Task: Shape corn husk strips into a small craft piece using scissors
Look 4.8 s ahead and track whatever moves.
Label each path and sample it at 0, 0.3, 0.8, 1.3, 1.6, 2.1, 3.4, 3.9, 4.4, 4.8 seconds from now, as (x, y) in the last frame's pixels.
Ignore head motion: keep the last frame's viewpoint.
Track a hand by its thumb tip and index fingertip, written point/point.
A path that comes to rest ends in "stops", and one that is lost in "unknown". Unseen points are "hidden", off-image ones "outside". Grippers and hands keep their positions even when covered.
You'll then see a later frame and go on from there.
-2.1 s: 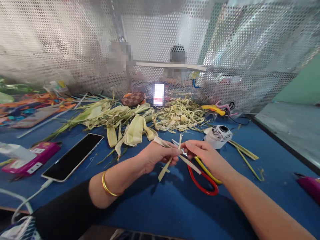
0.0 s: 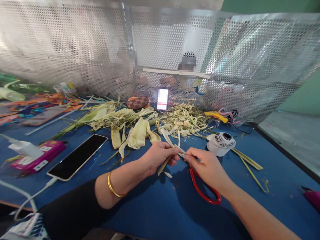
knotted corn husk strips: (178, 153) (178, 152) (182, 160) (179, 155) (181, 158) (184, 166) (182, 161) (177, 151) (183, 146) (181, 155)
left hand: (185, 149)/(181, 155) (184, 149)/(178, 158) (190, 161)/(184, 170) (184, 154)/(181, 159) (185, 159)/(184, 162) (194, 176)/(189, 181) (192, 165)/(186, 171) (184, 149)/(180, 154) (179, 149)/(183, 143) (187, 155)/(184, 158)
right hand: (183, 155)/(187, 165) (185, 152)/(188, 162) (184, 148)/(189, 157) (186, 157)/(192, 167) (194, 147)/(190, 148) (184, 152)/(185, 159) (181, 153)/(185, 161) (185, 155)/(188, 164) (195, 145)/(192, 150) (191, 150)/(188, 153)

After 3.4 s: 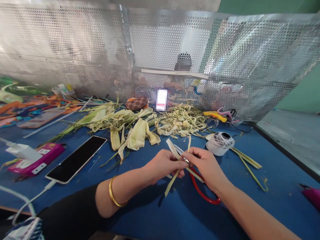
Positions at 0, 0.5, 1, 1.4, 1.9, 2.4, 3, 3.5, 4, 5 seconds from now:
knotted corn husk strips: (182, 161) (177, 151) (182, 146) (181, 155) (179, 153) (180, 154) (179, 156) (181, 158) (178, 157) (183, 171)
left hand: (191, 165)/(186, 171) (184, 149)/(180, 155) (179, 149)/(183, 143) (186, 155)/(184, 159) (181, 150)/(181, 154) (182, 154)/(182, 159) (182, 153)/(183, 160) (183, 155)/(183, 164) (182, 155)/(182, 160) (192, 169)/(186, 179)
right hand: (181, 153)/(185, 161) (185, 155)/(188, 164) (195, 145)/(192, 150) (191, 150)/(187, 153) (188, 146)/(185, 144) (190, 150)/(186, 149) (190, 151)/(187, 152) (189, 152)/(189, 153) (190, 150)/(188, 154) (182, 153)/(184, 160)

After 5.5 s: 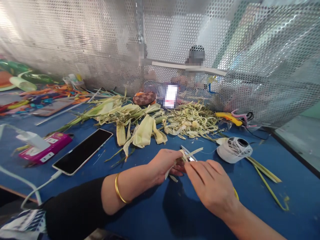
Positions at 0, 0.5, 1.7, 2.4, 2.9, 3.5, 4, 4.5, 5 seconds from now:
knotted corn husk strips: (182, 156) (183, 154) (185, 156) (189, 159) (183, 151) (191, 158) (186, 151) (190, 152) (191, 156)
left hand: (187, 155)/(188, 163) (188, 153)/(189, 158) (194, 161)/(192, 162) (193, 159)/(193, 159) (188, 150)/(185, 154) (195, 161)/(193, 164) (191, 153)/(187, 152) (193, 153)/(185, 151) (194, 158)/(188, 156)
right hand: (192, 172)/(184, 167) (187, 175)/(182, 168) (180, 174)/(173, 170) (194, 156)/(197, 164) (193, 160)/(189, 152) (194, 156)/(194, 163) (192, 155)/(192, 158) (205, 159)/(195, 151) (199, 160)/(193, 161)

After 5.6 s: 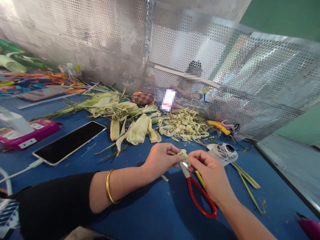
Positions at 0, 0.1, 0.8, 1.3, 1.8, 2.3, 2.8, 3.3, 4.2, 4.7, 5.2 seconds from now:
knotted corn husk strips: (183, 157) (183, 157) (185, 168) (191, 175) (186, 172) (182, 159) (183, 155) (183, 158) (183, 154) (186, 165) (184, 171)
left hand: (184, 159)/(181, 156) (184, 159)/(180, 156) (184, 169)/(186, 171) (197, 180)/(190, 183) (195, 176)/(186, 182) (189, 164)/(183, 170) (193, 160)/(187, 166) (187, 157)/(186, 161) (189, 155)/(184, 158) (196, 163)/(186, 169) (192, 178)/(183, 182)
right hand: (186, 156)/(188, 161) (186, 157)/(188, 162) (186, 158)/(187, 164) (187, 153)/(189, 160) (188, 154)/(187, 160) (188, 167)/(180, 165) (180, 170)/(175, 168) (181, 185)/(174, 178) (188, 160)/(194, 173) (190, 153)/(191, 163) (183, 162)/(183, 168)

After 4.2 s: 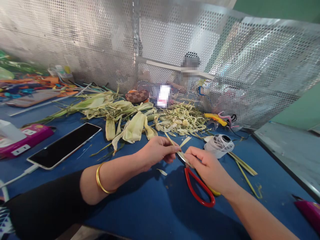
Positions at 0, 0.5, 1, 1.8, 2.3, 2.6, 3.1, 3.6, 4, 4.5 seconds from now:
knotted corn husk strips: (178, 149) (182, 159) (180, 164) (181, 159) (180, 154) (179, 150) (181, 153) (178, 149) stops
left hand: (185, 148)/(180, 152) (191, 156)/(182, 163) (188, 171)/(179, 176) (191, 155)/(184, 166) (189, 151)/(181, 162) (186, 155)/(181, 154) (185, 156)/(181, 151) (184, 148)/(179, 154) (181, 147)/(177, 154) (182, 151)/(178, 153)
right hand: (183, 154)/(190, 166) (185, 147)/(187, 156) (179, 156)/(180, 162) (187, 147)/(188, 153) (193, 146)/(190, 144) (178, 167)/(172, 162) (178, 172)/(171, 166) (182, 155)/(185, 166) (183, 160)/(191, 173) (181, 163)/(186, 176)

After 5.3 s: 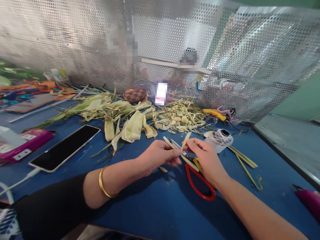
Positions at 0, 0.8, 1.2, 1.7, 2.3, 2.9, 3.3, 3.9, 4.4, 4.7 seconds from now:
knotted corn husk strips: (181, 153) (179, 153) (176, 143) (175, 144) (179, 150) (178, 150) (178, 148) (181, 161) (176, 155) (175, 152)
left hand: (185, 152)/(183, 156) (185, 149)/(183, 156) (177, 144)/(180, 144) (176, 146)/(176, 144) (183, 150)/(180, 151) (181, 148)/(179, 152) (181, 146)/(181, 150) (191, 161)/(187, 170) (178, 152)/(181, 160) (179, 150)/(182, 155)
right hand: (185, 141)/(183, 147) (185, 146)/(182, 152) (191, 138)/(190, 136) (185, 149)/(182, 155) (178, 154)/(180, 162) (180, 149)/(183, 157) (177, 152)/(180, 161) (182, 148)/(180, 148) (183, 152)/(181, 157) (180, 156)/(175, 159)

